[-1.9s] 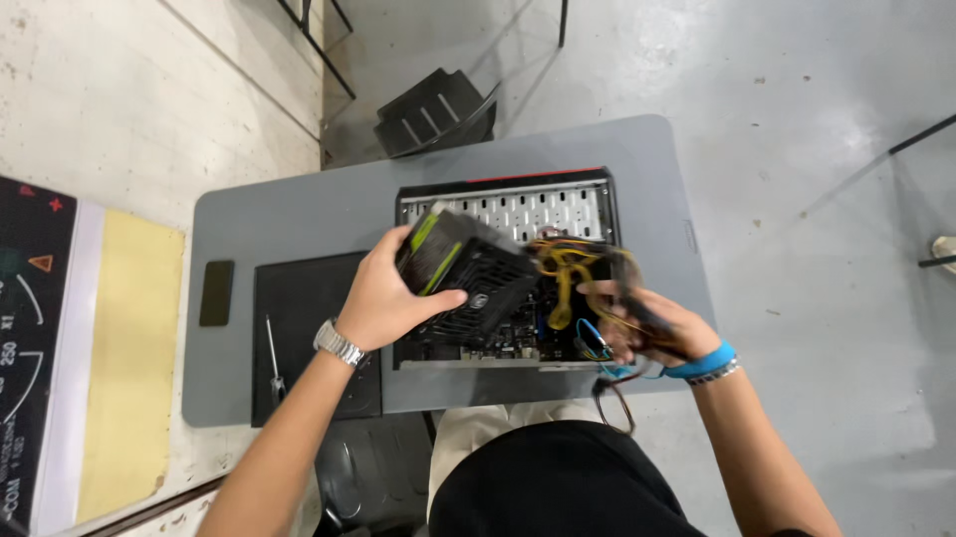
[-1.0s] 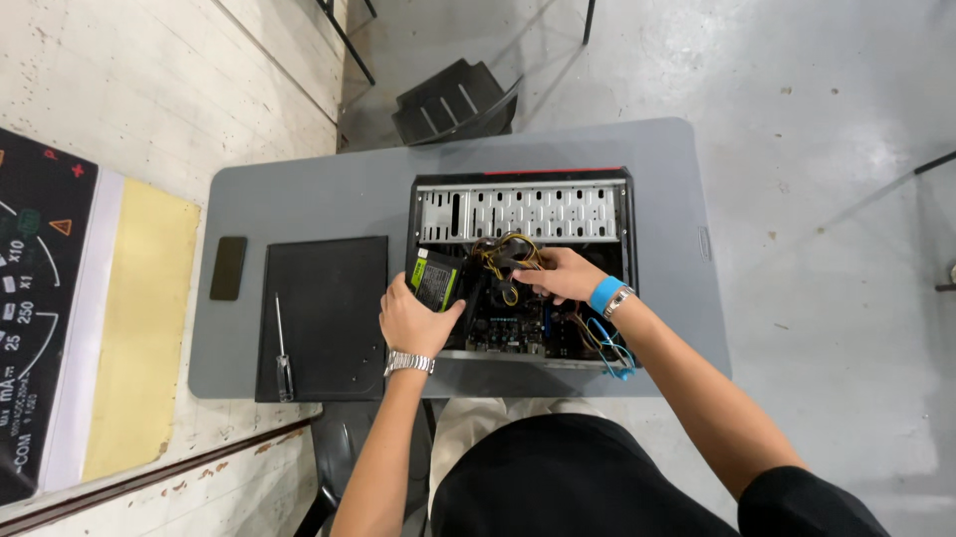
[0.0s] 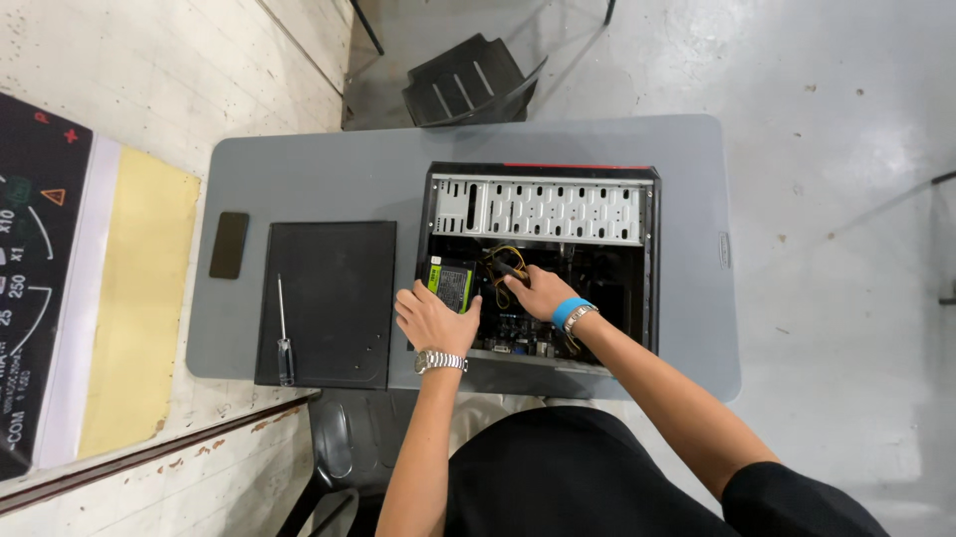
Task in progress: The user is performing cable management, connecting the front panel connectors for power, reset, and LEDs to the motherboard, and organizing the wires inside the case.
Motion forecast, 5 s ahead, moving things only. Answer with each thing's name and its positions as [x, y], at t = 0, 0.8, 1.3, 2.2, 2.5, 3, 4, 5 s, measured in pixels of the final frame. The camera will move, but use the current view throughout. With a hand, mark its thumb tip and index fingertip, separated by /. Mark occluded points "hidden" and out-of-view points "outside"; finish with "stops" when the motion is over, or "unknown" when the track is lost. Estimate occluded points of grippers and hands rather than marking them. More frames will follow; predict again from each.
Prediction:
black power supply with green label: [450, 289] [453, 291] [454, 295] [451, 319] [434, 293] [458, 325] [450, 322] [441, 296]
left hand: [479, 311]/[422, 295] [478, 312]/[427, 292] [478, 313]/[434, 294] [475, 304]/[460, 286] [483, 311]/[463, 281] [474, 310]/[463, 295] [484, 309]/[460, 282] [466, 304]/[458, 285]
right hand: [502, 286]/[523, 290] [508, 265]/[523, 267] [510, 264]/[521, 263] [515, 268]/[523, 270] [523, 268]/[527, 274] stops

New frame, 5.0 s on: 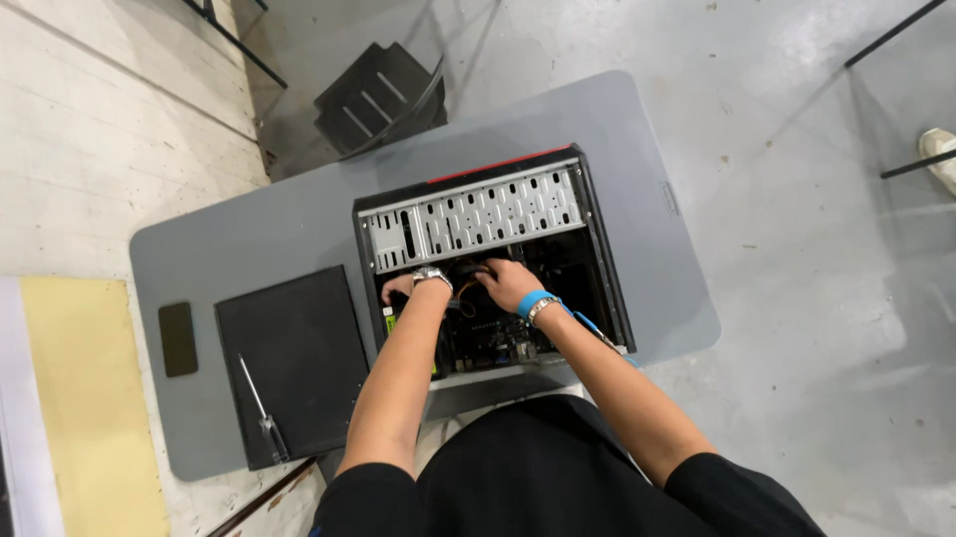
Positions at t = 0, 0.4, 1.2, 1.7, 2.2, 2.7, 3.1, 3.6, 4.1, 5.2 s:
black power supply with green label: [400, 328] [410, 341] [398, 344] [401, 347] [399, 351] [407, 346] [414, 337] stops
left hand: [427, 330]/[415, 311] [428, 325]/[417, 311] [384, 403]/[422, 388] [365, 432]/[411, 395] [365, 432]/[409, 398] [416, 408]/[426, 393] [434, 391]/[445, 382] [437, 390]/[444, 377] [438, 390]/[441, 377] [450, 390]/[443, 378]
right hand: [475, 281]/[479, 277] [474, 284]/[479, 279] [393, 383]/[394, 307] [387, 355]/[390, 311] [389, 374]/[389, 314] [419, 415]/[385, 316] [394, 388]/[397, 309] [409, 412]/[389, 307] [415, 408]/[389, 314] [393, 344]/[396, 313]

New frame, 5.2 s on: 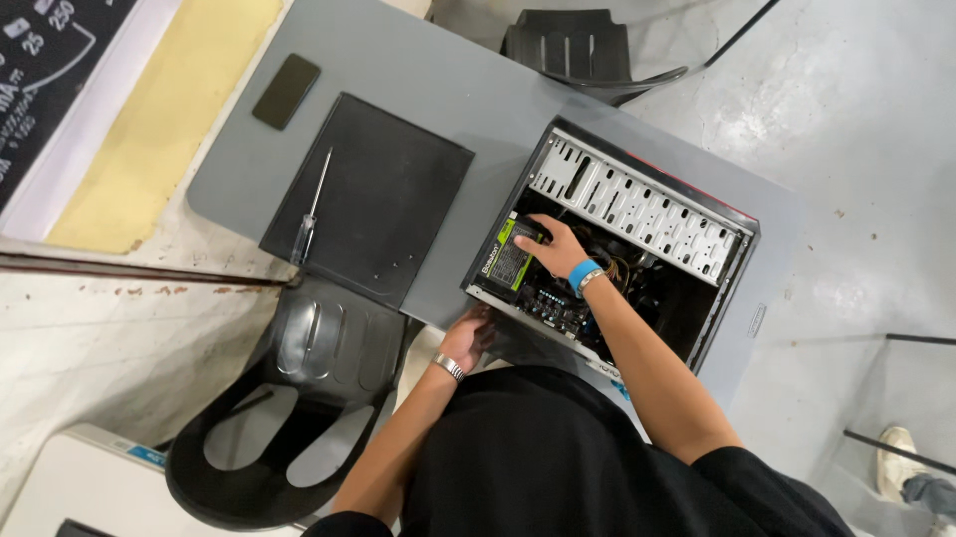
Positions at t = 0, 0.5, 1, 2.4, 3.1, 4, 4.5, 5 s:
yellow and black power cable bundle: [609, 265] [609, 265] [609, 265] [609, 265] [609, 265] [613, 263] [636, 271] [624, 257]
left hand: [494, 322]/[493, 309] [487, 312]/[491, 308] [460, 297]/[487, 312] [455, 293]/[487, 306] [563, 276]/[568, 274] [579, 250]/[589, 239] [597, 251]/[605, 241] [611, 245]/[613, 242]
right hand: [514, 249]/[525, 228] [512, 259]/[526, 230] [483, 316]/[521, 229] [484, 328]/[522, 230] [573, 310]/[580, 294] [636, 314]/[641, 306] [623, 327]/[631, 317] [602, 286]/[614, 268]

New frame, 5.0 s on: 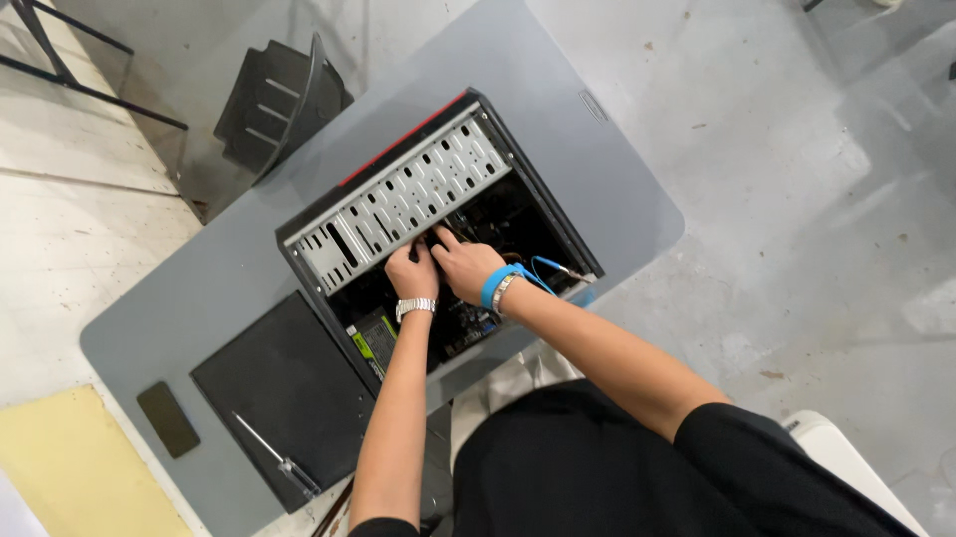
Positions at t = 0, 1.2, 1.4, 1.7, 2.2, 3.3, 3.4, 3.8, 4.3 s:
yellow and black power cable bundle: [436, 243] [461, 269] [462, 270] [463, 271] [463, 274] stops
left hand: [423, 243]/[423, 237] [448, 240]/[442, 240] [447, 239]/[447, 228] [439, 235]/[451, 226] [443, 240]/[442, 233] [440, 236]/[443, 227] [440, 238]/[441, 227] [444, 235]/[444, 226] [433, 237]/[435, 229]
right hand: [450, 283]/[440, 260] [443, 317]/[449, 294] [442, 321]/[448, 296] [440, 324]/[447, 297] [439, 329]/[448, 303] stops

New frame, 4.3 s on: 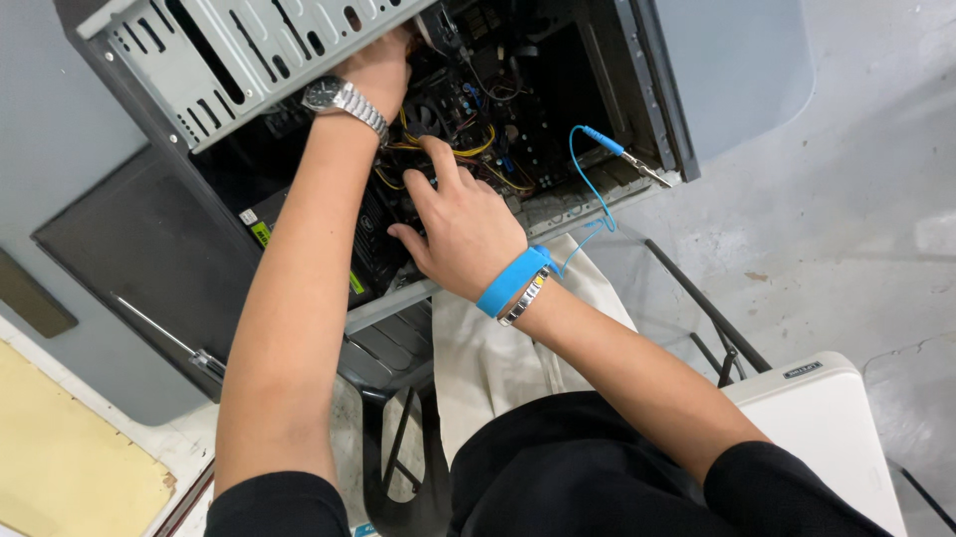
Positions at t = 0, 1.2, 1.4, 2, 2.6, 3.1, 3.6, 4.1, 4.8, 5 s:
yellow and black power cable bundle: [445, 145] [439, 150] [437, 144] [387, 106] [380, 104] [388, 116] [379, 129] [418, 127] [468, 128] [462, 137]
left hand: [400, 61]/[404, 46] [422, 24]/[425, 1] [424, 21]/[413, 10] [337, 203]/[345, 150] [410, 208]/[392, 158] [411, 180]/[397, 171] [346, 162]/[348, 150] [397, 208]/[385, 185] [465, 145]/[467, 128] [459, 140]/[467, 133]
right hand: [396, 239]/[419, 202] [397, 239]/[417, 204] [402, 236]/[413, 193] [453, 128]/[440, 112] [434, 147]/[419, 104] [447, 160]/[423, 136] [437, 218]/[454, 199] [471, 126]/[491, 110] [490, 108]/[477, 123] [475, 122]/[469, 126]

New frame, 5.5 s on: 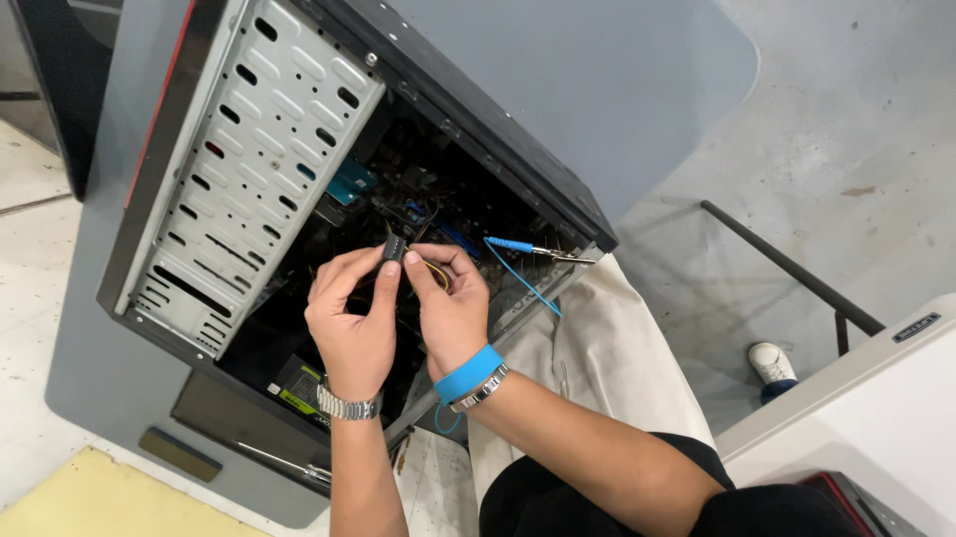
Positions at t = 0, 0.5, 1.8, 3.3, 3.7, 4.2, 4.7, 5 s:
yellow and black power cable bundle: [412, 263] [390, 262] [385, 225] [391, 224] [392, 219] [390, 214] stops
left hand: [396, 270]/[392, 254] [388, 278]/[382, 271] [361, 230]/[348, 237] [361, 223]/[347, 236] [359, 228]/[347, 236] [345, 220]/[346, 229] [332, 218]/[350, 230] [336, 220]/[357, 236]
right hand: [413, 260]/[417, 251] [395, 274]/[391, 257] [405, 220]/[405, 213] [388, 225]/[388, 218] [385, 211]/[390, 206] [391, 206]/[396, 195] stops

